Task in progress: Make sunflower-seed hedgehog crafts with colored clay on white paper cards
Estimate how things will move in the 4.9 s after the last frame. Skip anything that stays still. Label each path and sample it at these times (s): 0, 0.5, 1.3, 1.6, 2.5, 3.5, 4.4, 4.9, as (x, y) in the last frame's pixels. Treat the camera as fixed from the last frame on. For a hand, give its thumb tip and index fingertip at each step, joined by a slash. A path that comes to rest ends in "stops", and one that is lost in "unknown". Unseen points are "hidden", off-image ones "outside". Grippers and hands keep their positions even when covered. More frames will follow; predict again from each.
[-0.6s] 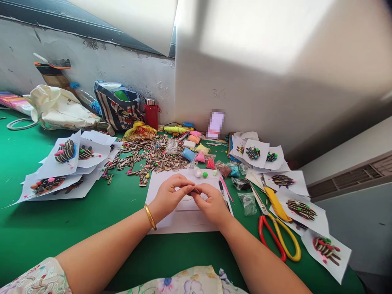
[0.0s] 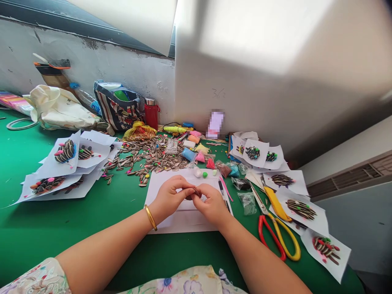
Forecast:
brown clay piece: (191, 194) (192, 192) (192, 192) (195, 192) (193, 193) (194, 184) (194, 187) (194, 189)
left hand: (194, 189)/(196, 190) (194, 189)/(196, 191) (195, 189)/(196, 191) (198, 194)/(199, 186) (196, 191)/(196, 188) (193, 182)/(192, 176) (195, 189)/(190, 188) (194, 187)/(191, 188)
right hand: (194, 195)/(194, 200) (191, 194)/(189, 195) (192, 194)/(190, 196) (194, 194)/(189, 194) (193, 194)/(195, 202) (206, 189)/(196, 177) (196, 190)/(194, 188) (191, 193)/(189, 190)

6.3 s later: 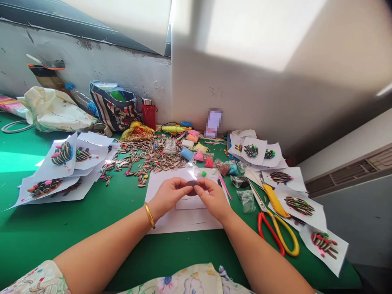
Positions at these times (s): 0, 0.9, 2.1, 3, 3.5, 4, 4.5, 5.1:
brown clay piece: (192, 189) (194, 189) (201, 183) (197, 192) stops
left hand: (194, 188)/(191, 189) (193, 185)/(192, 187) (190, 204)/(193, 177) (189, 203)/(195, 181) (188, 203)/(199, 196) (190, 203)/(200, 195) (192, 202)/(200, 194) (191, 202)/(201, 191)
right hand: (195, 187)/(191, 186) (194, 188)/(194, 188) (204, 181)/(201, 180) (200, 188)/(196, 186) (202, 186)/(196, 185) (208, 186)/(200, 184) (214, 186)/(206, 179) (208, 197)/(200, 190)

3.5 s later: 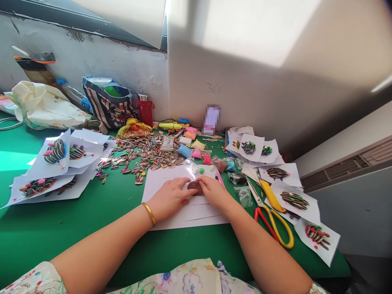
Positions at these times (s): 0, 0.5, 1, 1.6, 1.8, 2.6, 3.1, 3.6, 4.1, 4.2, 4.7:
left hand: (186, 200)/(197, 193) (188, 200)/(198, 192) (189, 198)/(198, 191) (189, 199)/(198, 188) (189, 200)/(197, 188) (189, 202)/(195, 186) (189, 202)/(195, 186) (189, 202)/(196, 186) (189, 203)/(195, 185) stops
right hand: (200, 183)/(193, 182) (206, 183)/(198, 181) (211, 183)/(204, 176) (206, 194)/(197, 187) (205, 193)/(197, 183) (199, 189)/(195, 180) (201, 188)/(196, 180) (205, 189)/(198, 186) (201, 193)/(204, 186) (200, 192)/(204, 185) (196, 192)/(201, 185)

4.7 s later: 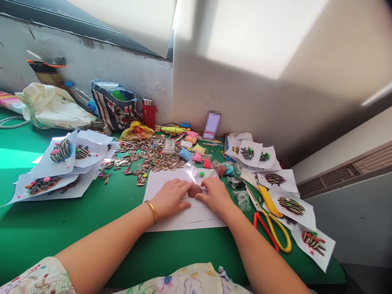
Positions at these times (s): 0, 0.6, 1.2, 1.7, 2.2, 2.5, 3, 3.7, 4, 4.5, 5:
right hand: (197, 195)/(202, 188) (198, 190)/(195, 189) (199, 202)/(191, 197) (199, 201)/(189, 195) (199, 201)/(189, 196) (199, 203)/(189, 199) (199, 200)/(189, 193) (197, 195)/(188, 189) (196, 196)/(187, 190) (198, 193)/(188, 187) (203, 190)/(192, 185)

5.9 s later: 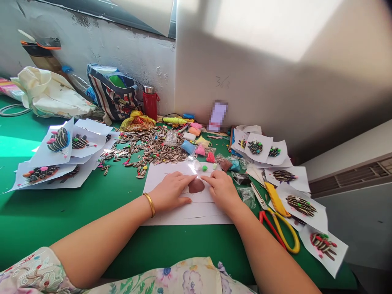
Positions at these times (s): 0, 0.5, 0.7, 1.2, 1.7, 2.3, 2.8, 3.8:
left hand: (190, 200)/(197, 178) (190, 201)/(199, 185) stops
right hand: (211, 185)/(200, 178) (214, 187)/(201, 181) (213, 187)/(201, 182) (213, 188)/(203, 184) (201, 188)/(208, 187) (200, 187)/(208, 185) (204, 183)/(210, 181) (204, 180)/(210, 181)

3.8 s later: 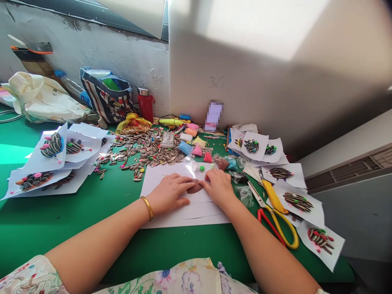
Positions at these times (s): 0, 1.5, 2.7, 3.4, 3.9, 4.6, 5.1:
right hand: (202, 180)/(207, 182) (209, 188)/(200, 182) (206, 187)/(196, 181) (208, 189)/(197, 183) (209, 190)/(199, 185) (207, 192)/(199, 187) (195, 201)/(189, 196)

